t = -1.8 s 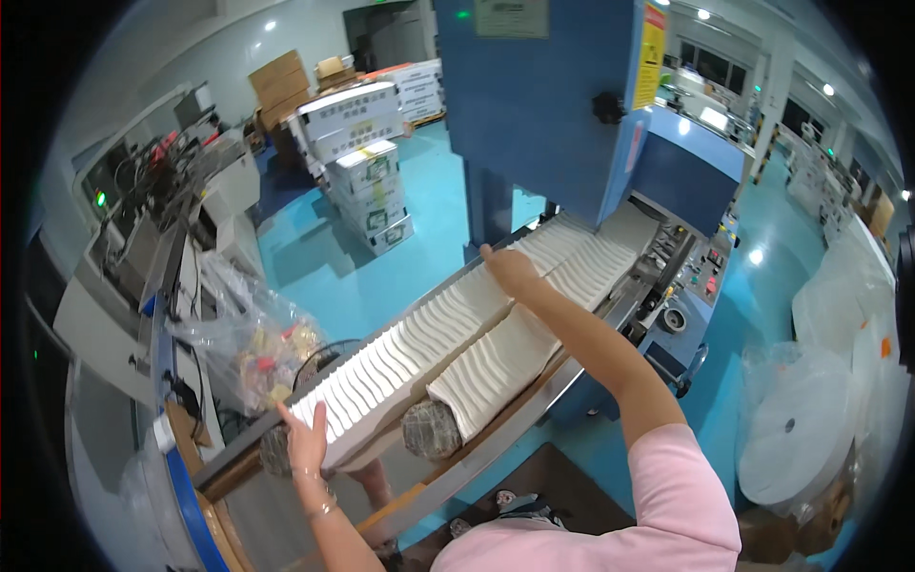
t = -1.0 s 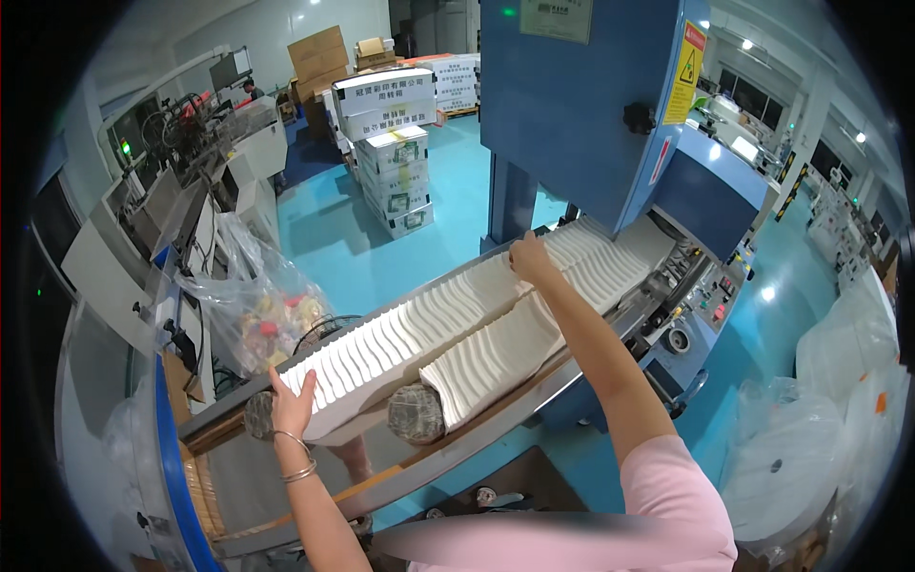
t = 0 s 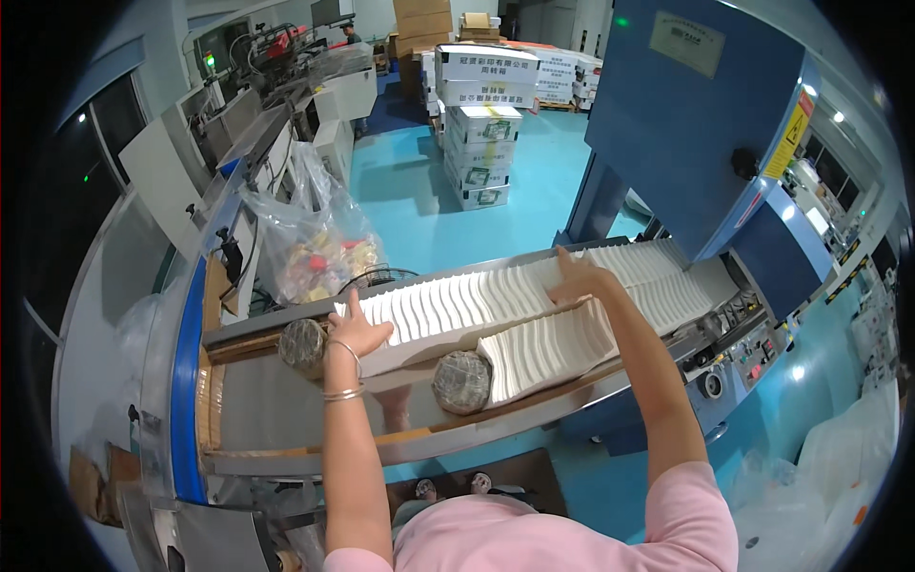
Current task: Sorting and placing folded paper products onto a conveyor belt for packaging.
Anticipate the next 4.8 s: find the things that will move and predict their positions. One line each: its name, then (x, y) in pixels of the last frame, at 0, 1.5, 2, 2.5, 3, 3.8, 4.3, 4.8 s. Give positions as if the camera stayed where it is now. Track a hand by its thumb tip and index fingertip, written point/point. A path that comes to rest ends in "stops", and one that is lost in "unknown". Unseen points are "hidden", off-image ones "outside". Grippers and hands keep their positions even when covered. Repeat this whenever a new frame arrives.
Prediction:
long row of folded white napkins: (457, 309) outside outside outside outside outside stops
right hand: (551, 288)/(570, 248) (214, 561)/(203, 534) (215, 547)/(227, 533) (221, 541)/(225, 526) (215, 546)/(222, 541) (208, 520)/(214, 513) (212, 545)/(219, 540) (219, 534)/(225, 529)

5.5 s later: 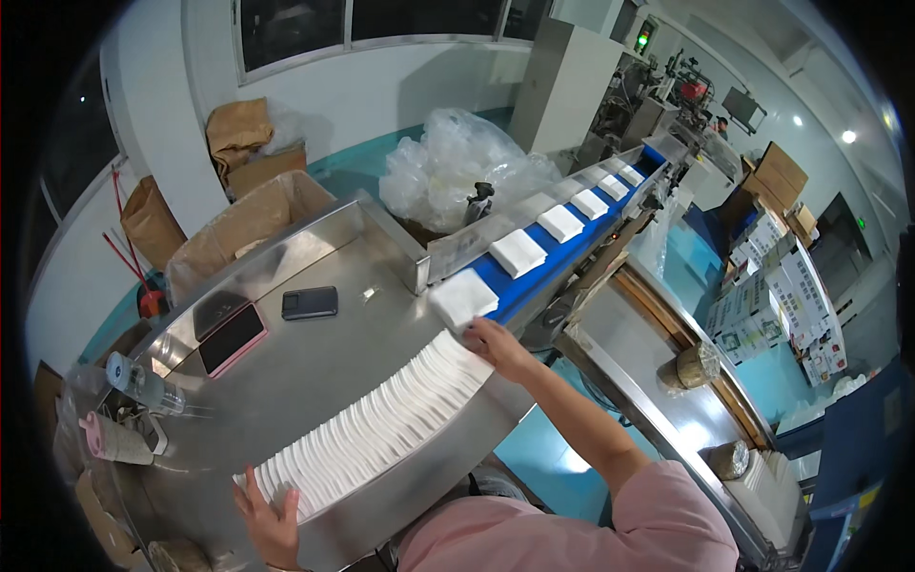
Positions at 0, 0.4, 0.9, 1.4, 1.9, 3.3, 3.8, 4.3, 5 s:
long row of folded white napkins: (375, 429) (371, 428) (374, 428) (371, 425) (375, 426) (381, 416) (385, 415) (387, 414) (378, 424)
right hand: (476, 318)/(465, 325) (455, 351)/(455, 344) (476, 321)/(466, 325) (456, 354)/(454, 353) (468, 334)/(460, 335) (461, 343)/(454, 343) (455, 349)/(458, 346) (459, 362)/(452, 350) (455, 345)/(453, 348)

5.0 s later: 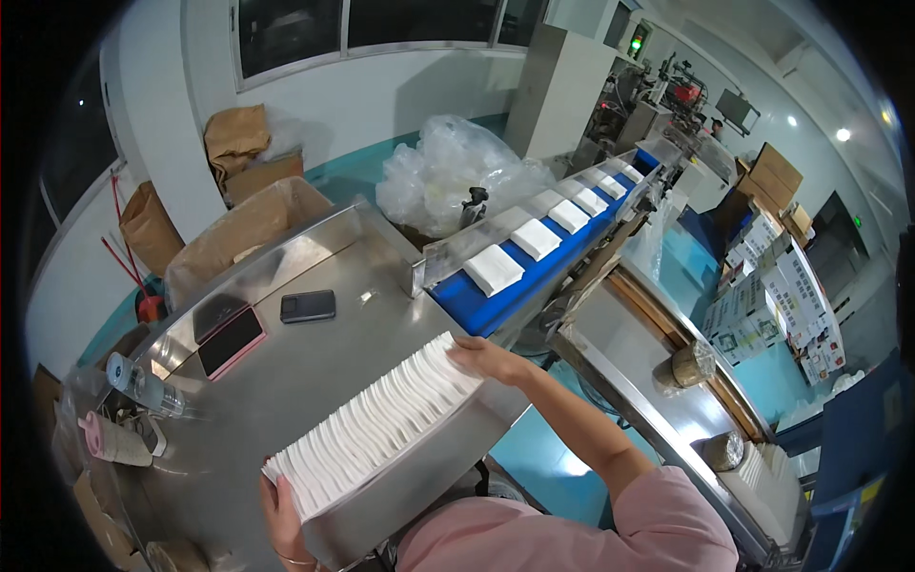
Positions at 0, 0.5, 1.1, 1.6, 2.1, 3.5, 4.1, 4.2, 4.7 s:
long row of folded white napkins: (377, 425) (384, 420) (391, 411) (393, 408) (394, 404) (404, 404) (409, 404) stops
left hand: (288, 478)/(281, 460) (326, 473)/(301, 452) (341, 465)/(309, 439) unknown
right hand: (453, 346)/(451, 351) (444, 357)/(446, 354) (448, 357)/(444, 348) (448, 356)/(442, 357) (450, 348)/(448, 344) (448, 361)/(443, 356) (468, 330)/(464, 338) (472, 325)/(466, 333) (468, 335)/(466, 335)

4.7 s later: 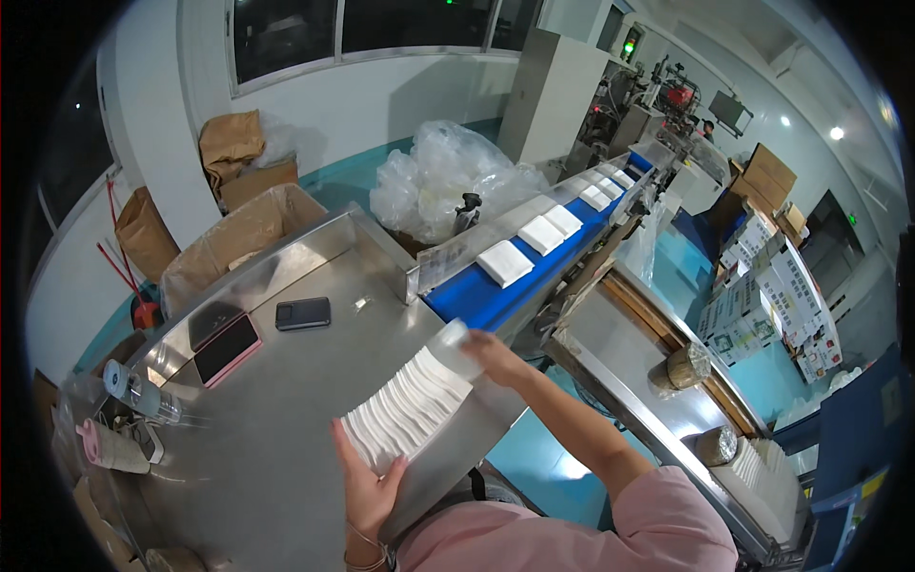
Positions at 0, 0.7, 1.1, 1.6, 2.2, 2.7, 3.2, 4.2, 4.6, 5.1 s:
long row of folded white napkins: (407, 409) (406, 402) (408, 396) (409, 396) (418, 384) (415, 383) (416, 390) (425, 381) (426, 392) (425, 391)
left hand: (399, 458)/(346, 421) (451, 423)/(441, 370) (452, 419)/(437, 363) (455, 415)/(433, 361) (463, 411)/(443, 357) (458, 417)/(448, 359) (460, 415)/(448, 370) (464, 407)/(436, 356) (450, 420)/(405, 375) (455, 418)/(427, 369)
right hand: (462, 340)/(460, 340) (466, 333)/(461, 330) (442, 369)/(442, 366) (441, 367)/(438, 361) (442, 367)/(440, 363) (442, 370)/(440, 353) (480, 335)/(480, 333) (441, 368)/(447, 370) (458, 340)/(454, 338) (454, 348)/(450, 345)

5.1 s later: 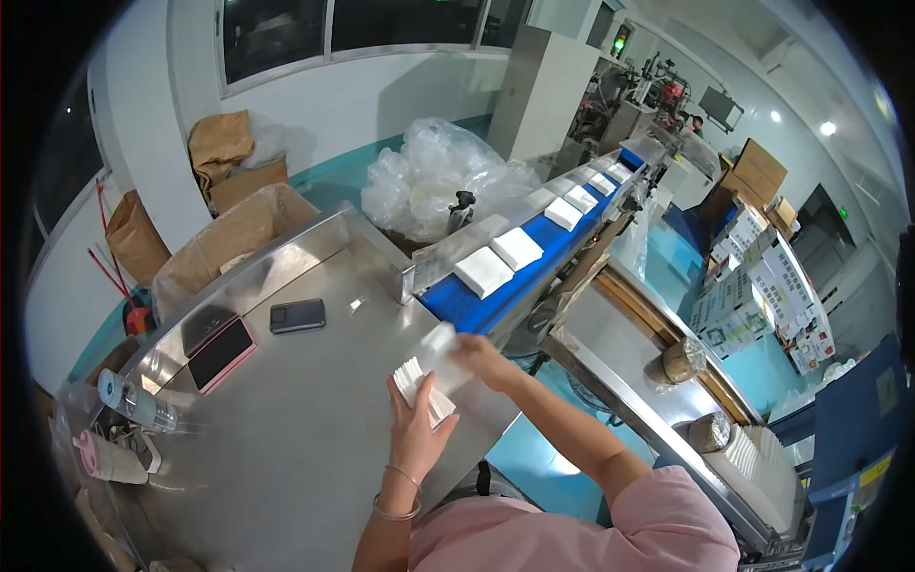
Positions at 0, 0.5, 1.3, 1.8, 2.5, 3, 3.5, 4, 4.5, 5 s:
long row of folded white napkins: (423, 393) (426, 389) (444, 391) (519, 230) (519, 230) (519, 230) hidden hidden hidden hidden
tape-wrapped cylindrical weight: (682, 360) (682, 360) (682, 360) (682, 360) (682, 360) (682, 360) (709, 397) (751, 437) stops
tape-wrapped cylindrical weight: (709, 433) (709, 433) (709, 433) (709, 433) (709, 433) (709, 433) (709, 433) (709, 418) (699, 420) (688, 423)
left hand: (457, 420)/(428, 372) (455, 417)/(428, 370) (436, 435)/(417, 405) (428, 437)/(421, 417) (448, 443)/(442, 428) (645, 427)/(657, 406) (703, 399)/(722, 386) (716, 423)/(721, 418) (721, 443)/(723, 434) (704, 433)/(733, 428)
right hand: (453, 350)/(448, 346) (433, 379)/(432, 376) (459, 386)/(461, 381) (470, 319)/(473, 311) (721, 390)/(721, 397) (758, 440)/(759, 434) (753, 441)/(757, 438) (781, 508)/(788, 511) (779, 514)/(782, 517) (782, 504)/(780, 509)

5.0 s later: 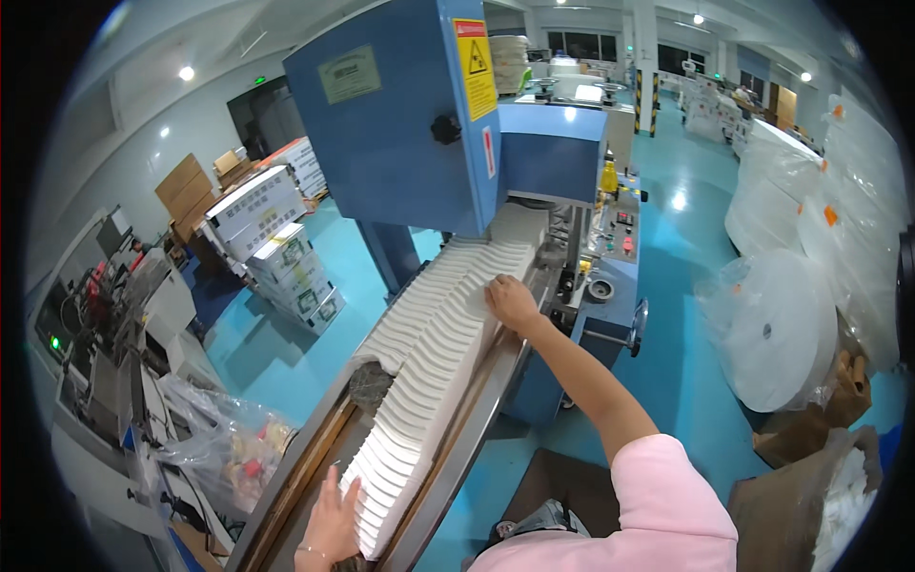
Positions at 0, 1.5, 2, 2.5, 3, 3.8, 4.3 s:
second long row of folded white napkins: (422, 408) (405, 430) (290, 551) hidden hidden hidden hidden
left hand: (362, 530)/(350, 483) (371, 515)/(389, 505) outside unknown
right hand: (486, 295)/(495, 293) (466, 342)/(453, 294) (330, 384)/(283, 322) unknown

